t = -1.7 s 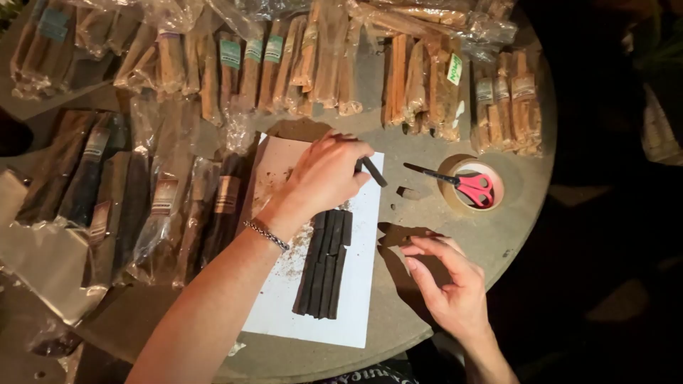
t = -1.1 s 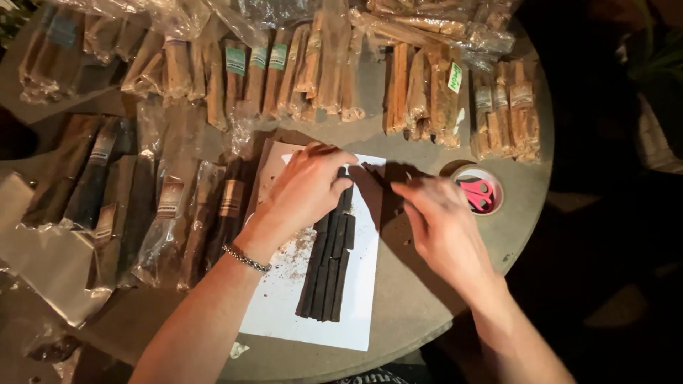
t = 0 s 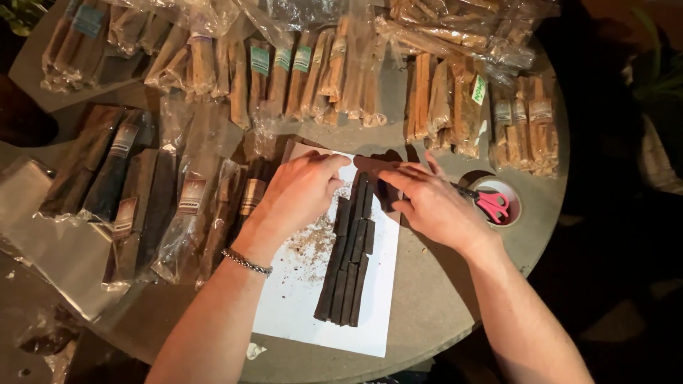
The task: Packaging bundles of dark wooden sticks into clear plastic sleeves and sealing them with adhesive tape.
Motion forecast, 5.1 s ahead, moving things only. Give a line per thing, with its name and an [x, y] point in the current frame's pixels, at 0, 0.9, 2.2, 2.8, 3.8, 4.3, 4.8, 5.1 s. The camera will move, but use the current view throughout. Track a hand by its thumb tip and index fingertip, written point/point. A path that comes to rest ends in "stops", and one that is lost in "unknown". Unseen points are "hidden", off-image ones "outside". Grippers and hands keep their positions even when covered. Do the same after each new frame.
short dark wooden stick: [362, 192] [362, 192] [361, 189] [390, 179] [406, 183] [409, 178] stops
short dark wooden stick: [343, 217] [343, 217] [343, 217] [343, 217] [343, 217] [344, 216] [346, 209] [357, 198]
left hand: [337, 189]/[339, 182] [332, 219]/[343, 195] [361, 224]/[366, 157] [400, 213]/[373, 129] [333, 265]/[360, 227] [341, 241]/[360, 182] [340, 229]/[360, 175] [349, 214]/[367, 164]
right hand: [395, 207]/[380, 175] [386, 212]/[379, 170] [399, 189]/[395, 156] [395, 191]/[382, 176] [399, 185]/[392, 171] [400, 184]/[397, 171] stops

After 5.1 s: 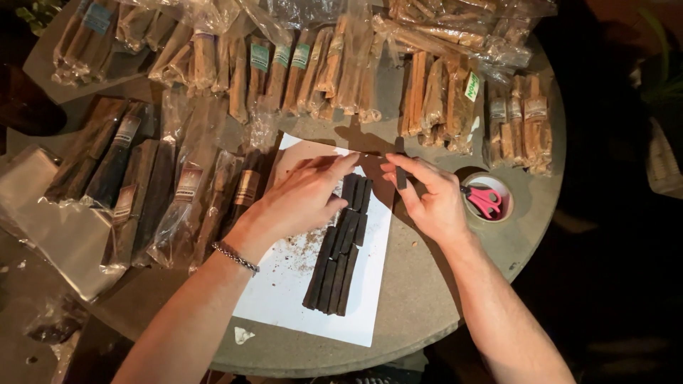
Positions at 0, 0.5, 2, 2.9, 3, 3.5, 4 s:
short dark wooden stick: [401, 171] [363, 179] [350, 196] stops
left hand: [339, 205]/[358, 157] [360, 167]/[362, 148] [333, 198]/[360, 161] [305, 314]/[304, 268] [311, 321]/[310, 274] [319, 321]/[316, 280] [323, 322]/[317, 280]
right hand: [390, 175]/[386, 160] [369, 199]/[354, 194] [375, 214]/[372, 153] [375, 248]/[389, 199] [363, 288]/[378, 239] [344, 319]/[358, 260] [335, 333]/[355, 272]

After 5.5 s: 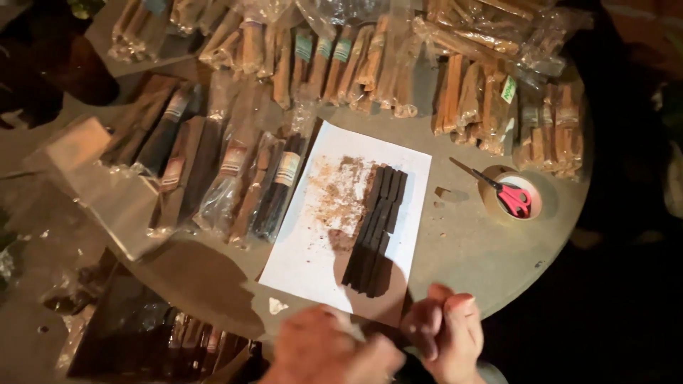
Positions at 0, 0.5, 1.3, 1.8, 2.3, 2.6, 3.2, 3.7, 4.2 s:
clear plastic sleeve: hidden hidden [95, 192] [91, 217] [247, 242] [325, 113] [362, 117] [356, 121] [352, 116]
left hand: [414, 297]/[377, 374] [425, 361]/[405, 306] [128, 250]/[148, 236] [88, 238]/[112, 238] [208, 232]/[217, 248] [241, 115]/[248, 118] [281, 99]/[285, 106] [278, 100]/[279, 110] [286, 104]/[281, 99]
right hand: [464, 290]/[436, 328] [580, 311]/[415, 292] [448, 320]/[434, 296] [433, 326]/[420, 299] [328, 252]/[320, 253] [414, 108]/[410, 113] [444, 107]/[441, 118] [423, 113]/[424, 135] [419, 128]/[421, 126]

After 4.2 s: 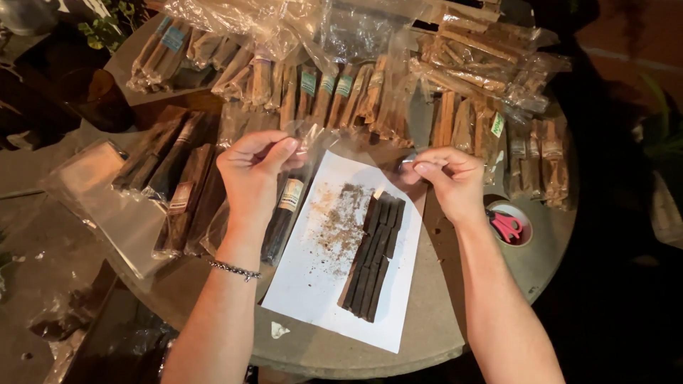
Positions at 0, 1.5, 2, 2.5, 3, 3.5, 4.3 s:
clear plastic sleeve: [352, 151] [407, 175] [374, 152] [361, 163] [357, 157] [356, 152] [379, 243]
left hand: [292, 140]/[287, 136] [406, 218]/[401, 195] [310, 148]/[314, 154] [288, 138]/[293, 142] [272, 134]/[278, 139] [274, 134]/[280, 140] [370, 250]/[373, 210]
right hand: [414, 163]/[416, 161] [426, 156]/[433, 161] [438, 142]/[432, 144] [435, 149]/[436, 157] [475, 141]/[441, 118] [432, 146]/[429, 150] [396, 231]/[390, 237]

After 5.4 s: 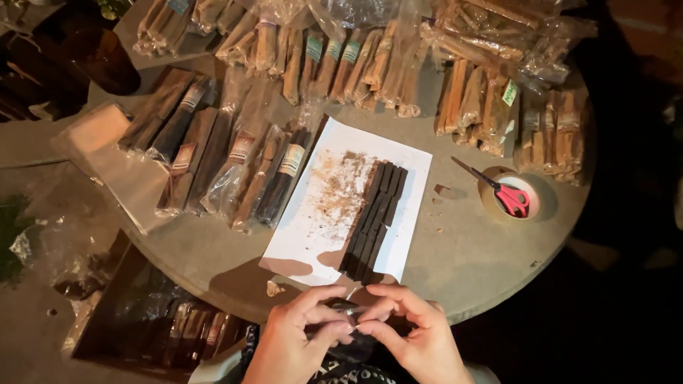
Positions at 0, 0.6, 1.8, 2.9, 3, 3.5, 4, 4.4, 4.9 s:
bundle of dark wooden sticks: [368, 238] [368, 238] [373, 245] [370, 260] [371, 261] [373, 271] [372, 273] [372, 274] [368, 266]
clear plastic sleeve: [351, 315] [355, 321] [313, 310] [288, 261] [292, 257] [311, 263] [318, 260] [323, 265] [319, 270]
left hand: [347, 324]/[350, 290] [344, 321]/[331, 298] [326, 307]/[308, 320] [318, 290]/[312, 259] [297, 280]/[309, 254] [308, 275]/[314, 262] [310, 273]/[320, 261] [313, 281]/[331, 271] [324, 293]/[331, 286]
right hand: [363, 327]/[368, 289] [397, 312]/[398, 286] [382, 267]/[335, 230] [370, 283]/[355, 232] [372, 284]/[359, 231] [373, 291]/[364, 247] [373, 293]/[363, 251] [372, 291]/[362, 256] [362, 285]/[354, 248]

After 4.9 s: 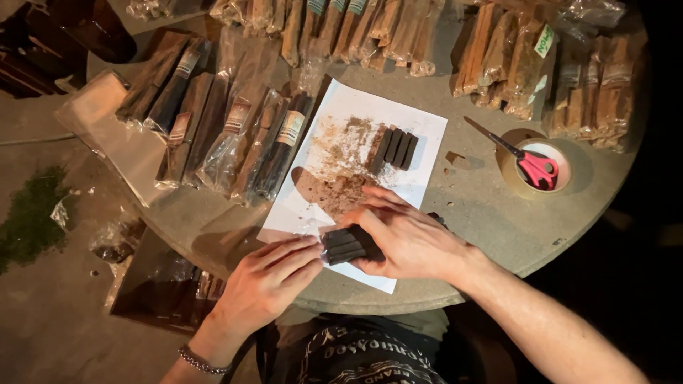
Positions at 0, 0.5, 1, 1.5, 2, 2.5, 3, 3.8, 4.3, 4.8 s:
bundle of dark wooden sticks: [361, 242] [355, 236] [353, 236] [357, 236] [355, 252] [348, 240] [339, 238] [313, 240] [307, 236] [300, 235]
clear plastic sleeve: [309, 245] [304, 242] [289, 246] [296, 242] [304, 247] [302, 242] [301, 241] [287, 245] stops
left hand: [315, 269]/[320, 262] [311, 255]/[316, 260] [301, 259]/[292, 256] [308, 253]/[302, 257] [303, 252]/[305, 256] [307, 257]/[306, 265] [319, 249]/[318, 251] [306, 259]/[293, 238] [313, 257]/[297, 237] [309, 257]/[301, 219]
right hand: [353, 262]/[343, 224] [339, 259]/[341, 217] [342, 259]/[344, 214] [349, 259]/[350, 216] [350, 274]/[343, 236] [334, 261]/[336, 220] [324, 259]/[328, 215] [312, 265]/[302, 212] [324, 256]/[308, 204] [364, 229]/[357, 195]

